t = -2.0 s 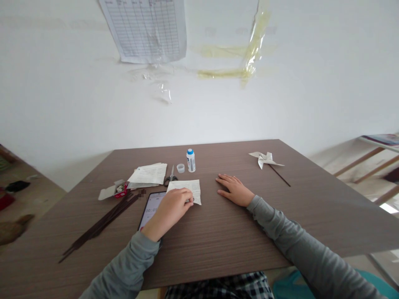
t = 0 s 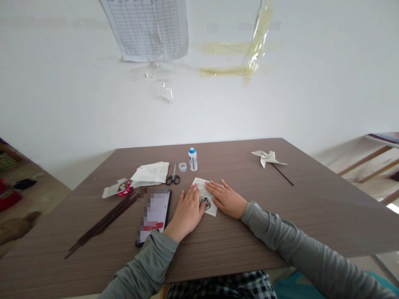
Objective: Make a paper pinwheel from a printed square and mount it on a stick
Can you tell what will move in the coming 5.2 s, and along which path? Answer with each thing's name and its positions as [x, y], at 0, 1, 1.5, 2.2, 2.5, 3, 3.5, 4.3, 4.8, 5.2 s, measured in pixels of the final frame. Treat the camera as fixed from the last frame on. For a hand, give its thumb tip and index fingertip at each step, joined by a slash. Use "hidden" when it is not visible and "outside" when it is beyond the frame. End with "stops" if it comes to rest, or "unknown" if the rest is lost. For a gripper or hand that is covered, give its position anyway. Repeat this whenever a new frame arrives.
printed paper square: [203, 197] [205, 195] [204, 197] [208, 198] [209, 194] [208, 194] [208, 195] [209, 192] [209, 189] [209, 189]
left hand: [201, 202]/[202, 191] [193, 198]/[198, 192] [197, 201]/[200, 192] [197, 200]/[205, 193] [202, 199]/[207, 191] [206, 200]/[208, 191] [205, 200]/[209, 191] [206, 202]/[207, 198] [199, 195]/[201, 196] [193, 195]/[203, 186]
right hand: [211, 200]/[199, 187] [218, 195]/[216, 194] [217, 199]/[216, 200] [218, 202]/[213, 197] [217, 203]/[213, 194] [217, 202]/[211, 193] [216, 202]/[213, 195] [219, 201]/[217, 194] [222, 190]/[222, 194] [223, 189]/[214, 181]

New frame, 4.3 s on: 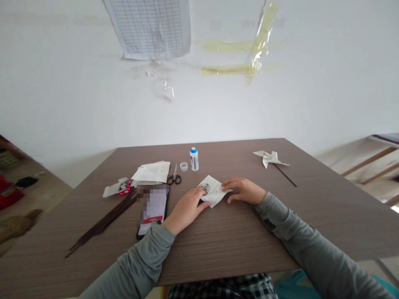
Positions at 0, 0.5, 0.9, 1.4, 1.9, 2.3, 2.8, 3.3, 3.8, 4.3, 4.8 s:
left hand: [208, 202]/[209, 197] [201, 194]/[203, 195] [195, 194]/[205, 185] [197, 196]/[206, 192] [198, 197]/[206, 193] [198, 196]/[206, 194] [202, 196]/[208, 191] [203, 197]/[208, 192] [204, 192]/[207, 191] [206, 191]/[212, 186] [209, 192]/[212, 184]
right hand: [222, 200]/[220, 194] [224, 189]/[224, 193] [225, 188]/[216, 180] [222, 190]/[216, 189] [221, 189]/[216, 188] stops

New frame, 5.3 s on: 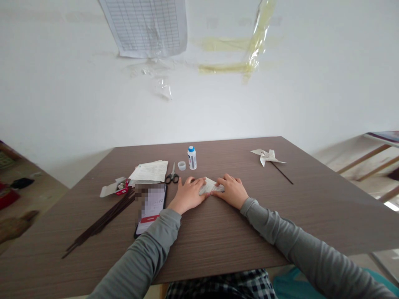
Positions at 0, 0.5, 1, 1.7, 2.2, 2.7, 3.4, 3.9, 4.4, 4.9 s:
left hand: [208, 192]/[208, 182] [206, 193]/[207, 184] [207, 193]/[208, 184] [207, 193]/[207, 183] [205, 194]/[205, 184] [195, 196]/[200, 184] [184, 199]/[193, 184] [195, 191]/[200, 186] [204, 194]/[203, 187] [198, 195]/[201, 186]
right hand: [210, 192]/[215, 188] [216, 191]/[215, 185] [228, 190]/[222, 181] [217, 189]/[209, 183] [212, 192]/[207, 183] [213, 192]/[208, 183] [215, 192]/[209, 183] [213, 193]/[208, 183] [208, 194]/[208, 183] [212, 195]/[208, 183]

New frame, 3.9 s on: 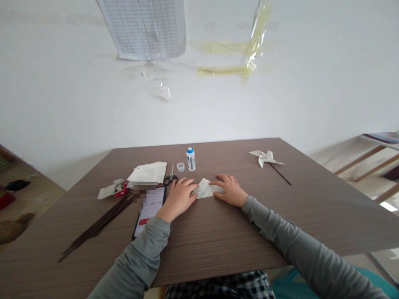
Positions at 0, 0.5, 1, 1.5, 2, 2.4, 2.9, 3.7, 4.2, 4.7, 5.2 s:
left hand: [195, 193]/[199, 187] [203, 195]/[202, 189] [197, 197]/[200, 187] [188, 198]/[195, 189] [181, 199]/[195, 190] [188, 197]/[195, 191] [202, 196]/[199, 186] [196, 197]/[195, 189] [188, 198]/[193, 190] [182, 199]/[192, 191] [180, 199]/[192, 191]
right hand: [212, 194]/[207, 185] [207, 196]/[207, 184] [211, 196]/[207, 184] [220, 196]/[211, 187] [226, 195]/[214, 188] [217, 191]/[213, 189] [208, 195]/[212, 188] [214, 195]/[212, 187] [222, 195]/[213, 188] [228, 195]/[216, 190] [230, 194]/[218, 190]

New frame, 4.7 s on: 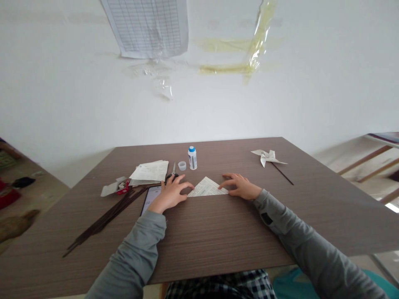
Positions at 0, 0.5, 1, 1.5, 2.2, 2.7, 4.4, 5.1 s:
printed paper square: [207, 188] [207, 188] [206, 187] [207, 187] [209, 188] [209, 188] [213, 198] [212, 199]
left hand: [182, 197]/[193, 190] [181, 197]/[193, 190] [188, 195]/[194, 190] [190, 196]/[195, 188] [193, 198]/[197, 187] [193, 199]/[197, 187] stops
right hand: [229, 194]/[216, 189] [230, 193]/[219, 189] [223, 190]/[217, 184] [224, 188]/[218, 184] [223, 186]/[219, 186] [224, 186]/[218, 186] [215, 194]/[223, 192] [222, 197]/[215, 195]

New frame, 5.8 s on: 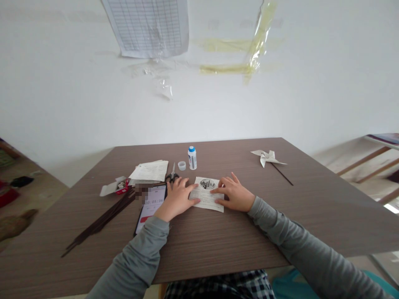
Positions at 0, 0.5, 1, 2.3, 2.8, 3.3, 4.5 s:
left hand: [197, 200]/[198, 186] [192, 197]/[203, 192] [197, 204]/[203, 193] [200, 208]/[204, 199] [201, 195]/[203, 199] unknown
right hand: [215, 202]/[208, 195] [218, 195]/[211, 194] [218, 200]/[212, 196] [216, 204]/[213, 201] [216, 199]/[216, 202] [217, 189]/[217, 193] [220, 188]/[218, 191]

